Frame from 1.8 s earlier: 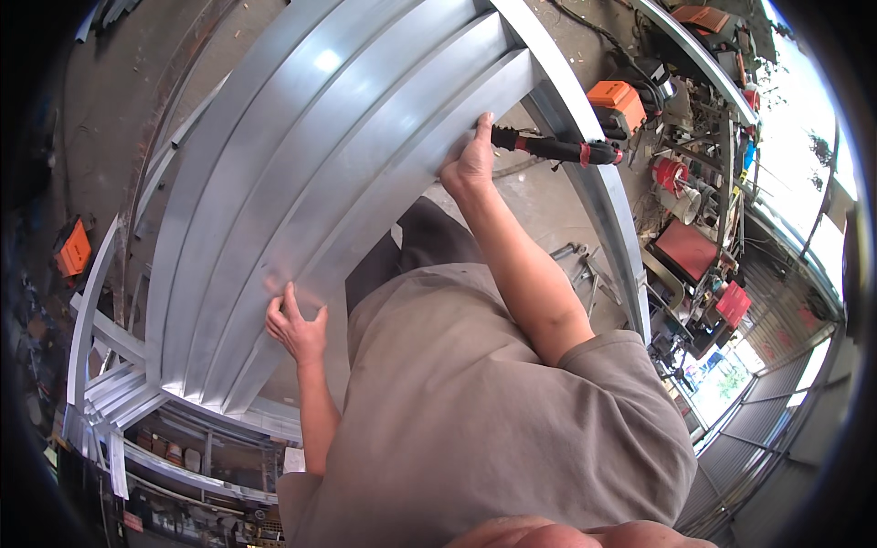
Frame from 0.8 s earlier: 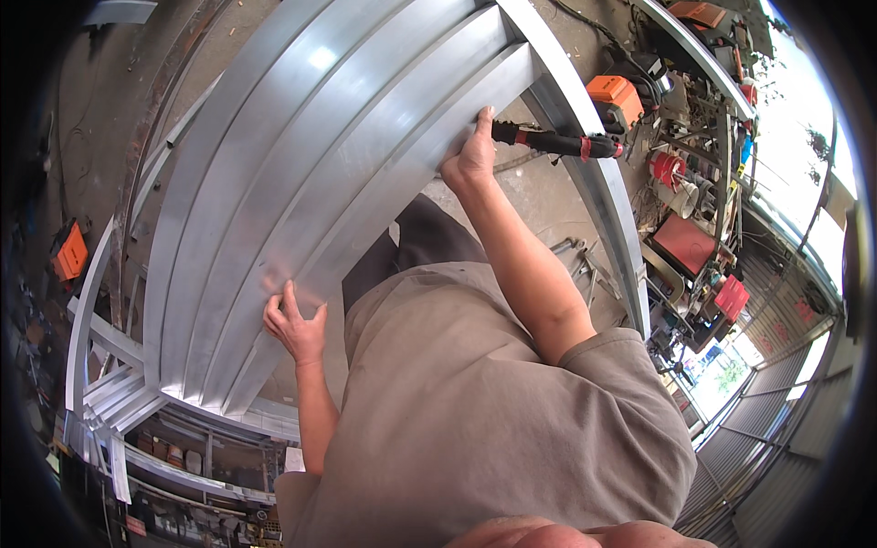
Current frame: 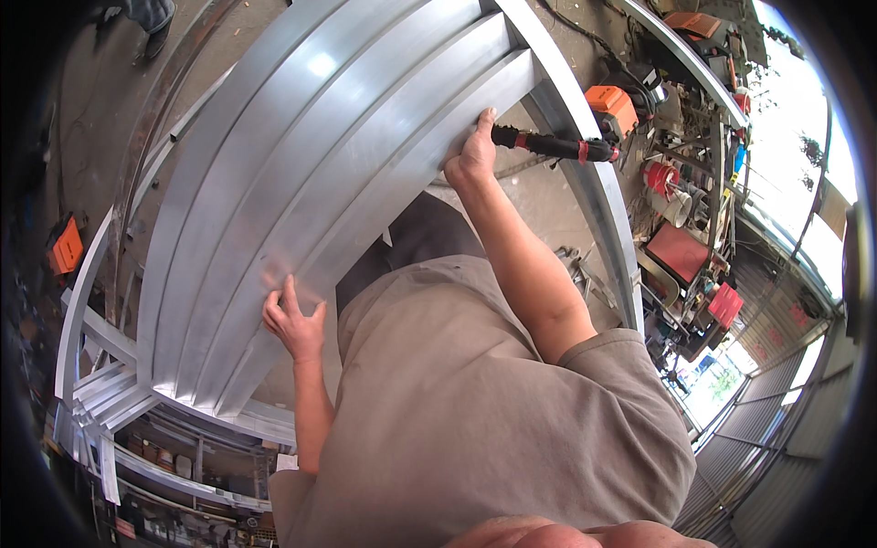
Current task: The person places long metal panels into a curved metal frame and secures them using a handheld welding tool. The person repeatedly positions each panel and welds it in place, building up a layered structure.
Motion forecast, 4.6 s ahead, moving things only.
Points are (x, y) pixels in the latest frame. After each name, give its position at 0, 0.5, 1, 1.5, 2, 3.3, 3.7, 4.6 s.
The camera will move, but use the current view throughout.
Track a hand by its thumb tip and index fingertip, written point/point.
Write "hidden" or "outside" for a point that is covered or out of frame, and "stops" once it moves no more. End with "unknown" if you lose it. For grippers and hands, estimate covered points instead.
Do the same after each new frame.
handheld welding gun with red grip: (603, 151) (603, 151) (603, 151) (606, 128) (768, 188) (523, 35) (511, 34) (496, 35)
long silver metal panel: (356, 222) (357, 220) (374, 195) (369, 191) (337, 241) (354, 233) stops
right hand: (494, 108)/(464, 104) (487, 109)/(461, 114) (608, 133)/(603, 149) (596, 125)/(591, 128) (771, 166)/(754, 147) (571, 41)/(587, 40) (562, 43)/(579, 34) (554, 42)/(570, 30)

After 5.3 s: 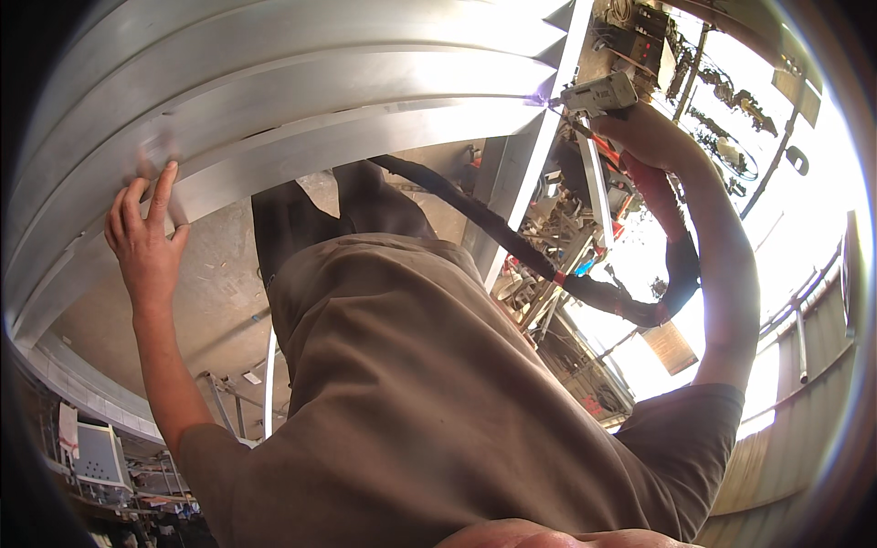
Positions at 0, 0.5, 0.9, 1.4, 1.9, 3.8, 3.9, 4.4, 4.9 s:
handheld welding gun with red grip: (604, 97) (677, 162) (578, 175) (493, 187) (516, 181) hidden hidden hidden hidden
long silver metal panel: (258, 162) (281, 139) stops
long silver metal panel: hidden hidden hidden hidden hidden hidden hidden (91, 340) (150, 351)
left hand: (167, 226)/(171, 165) (168, 225)/(169, 163) (172, 226)/(146, 168) (290, 289)/(269, 281) (275, 277)/(257, 263) unknown
right hand: (594, 125)/(605, 132) (665, 168)/(656, 169) (576, 169)/(564, 170) (494, 169)/(484, 171) (525, 173)/(516, 170) (573, 463)/(589, 442) (561, 444)/(573, 423) (576, 317)/(577, 294) (597, 239)/(593, 218)

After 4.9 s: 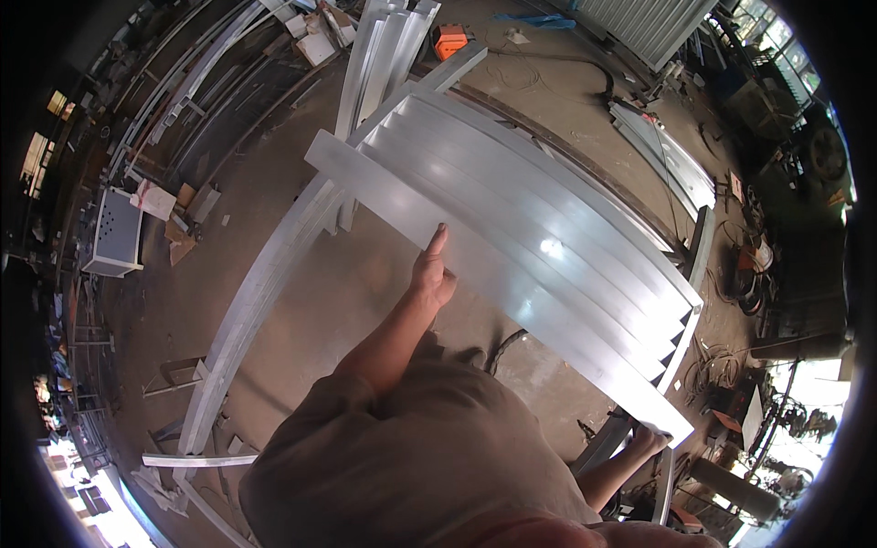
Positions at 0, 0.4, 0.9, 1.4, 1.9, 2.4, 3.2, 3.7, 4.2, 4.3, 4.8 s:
long silver metal panel: (486, 270) (490, 234) (398, 208) (337, 171) (338, 125) (360, 93) (383, 98) (367, 88) (357, 99) (361, 106) (344, 147)
left hand: (447, 228)/(461, 226) (481, 235)/(499, 241) (376, 187)/(383, 189) (303, 169)/(317, 165) (262, 167)/(285, 152) (263, 141)/(288, 130) (268, 145)/(286, 132) (264, 144)/(275, 126) (247, 168)/(265, 157) (244, 167)/(263, 158) (221, 179)/(230, 174)
right hand: (682, 421)/(682, 408) (669, 338)/(666, 323) (566, 194)/(563, 194) (426, 139)/(426, 141) (386, 56)/(398, 36) (380, 34)/(394, 15) (365, 56)/(369, 40) (373, 62)/(383, 61) (335, 121)/(330, 105) (330, 123)/(328, 117) (427, 135)/(422, 135)

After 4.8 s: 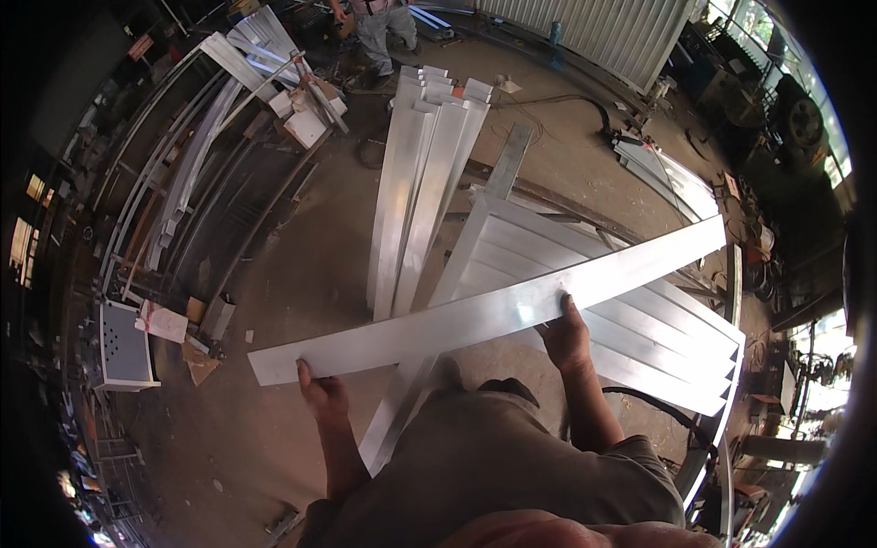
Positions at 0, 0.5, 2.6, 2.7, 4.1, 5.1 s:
long silver metal panel: (473, 319) (534, 389) (430, 296) (429, 293) (571, 422) (614, 435)
left hand: (297, 362)/(303, 351) (328, 412)/(336, 399) (394, 356)/(365, 328) (392, 354)/(363, 327) (404, 455)/(397, 423) (522, 453)/(553, 423)
right hand: (569, 298)/(550, 288) (662, 350)/(652, 335) (419, 251)/(416, 246) (415, 253)/(413, 249) (650, 401)/(639, 384) (678, 428)/(666, 418)

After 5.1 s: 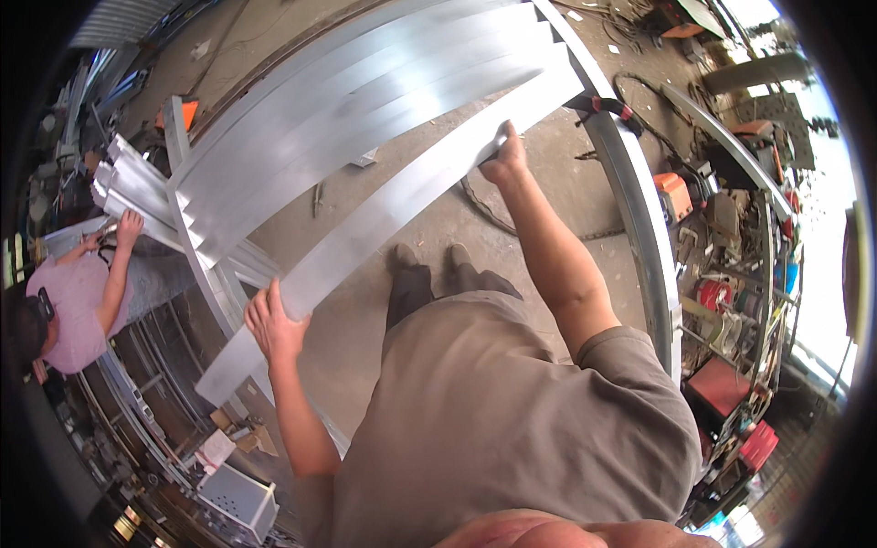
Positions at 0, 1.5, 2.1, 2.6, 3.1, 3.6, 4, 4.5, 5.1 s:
long silver metal panel: (386, 211) (371, 189) (432, 149) (441, 147) (439, 147) (438, 146) (429, 151) (411, 162) (436, 143)
left hand: (305, 315)/(276, 278) (316, 233)/(301, 200) (377, 202)/(357, 163) (392, 193)/(375, 156) (392, 194)/(381, 153) (391, 192)/(382, 150) (395, 189)/(387, 149) (403, 185)/(393, 148) (390, 190)/(384, 146)
right hand: (507, 120)/(484, 124) (530, 120)/(511, 122) (507, 121)/(493, 125) (504, 121)/(488, 124) (506, 117)/(488, 121) (508, 118)/(487, 124) (509, 122)/(490, 134) (511, 116)/(493, 123) (507, 116)/(488, 123)

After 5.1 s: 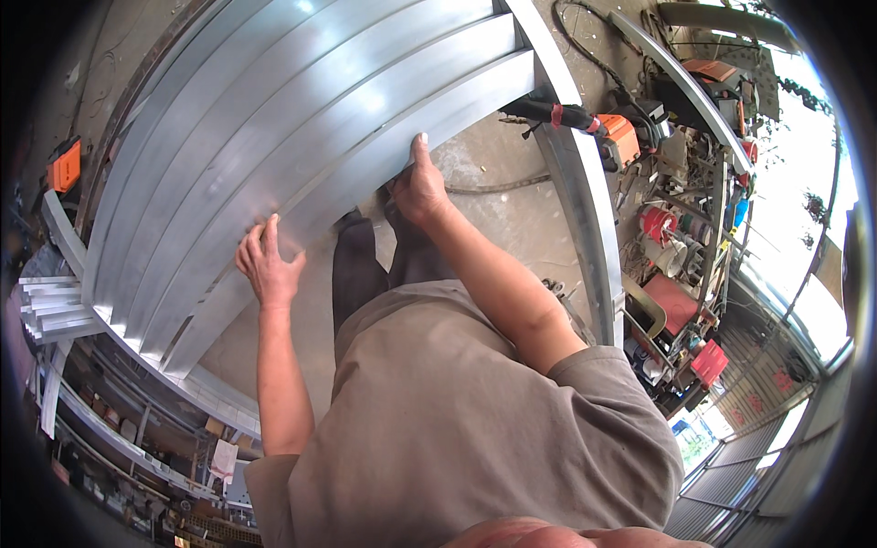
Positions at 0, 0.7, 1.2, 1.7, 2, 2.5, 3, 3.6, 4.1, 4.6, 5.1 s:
handheld welding gun with red grip: (585, 121) (585, 121) (585, 121) (585, 121) (585, 121) (585, 121) (587, 134) (713, 226) (842, 338) (614, 28) (561, 2)
long silver metal panel: (334, 189) (334, 188) (334, 188) (334, 189) (335, 189) (333, 188) (341, 196) (318, 206) (334, 185) (341, 193) (340, 199)
right hand: (424, 134)/(398, 135) (423, 135)/(396, 136) (423, 134)/(395, 135) (424, 135)/(396, 135) (423, 135)/(396, 136) (496, 156)/(489, 155) (579, 126)/(574, 124) (719, 213)/(714, 207) unknown

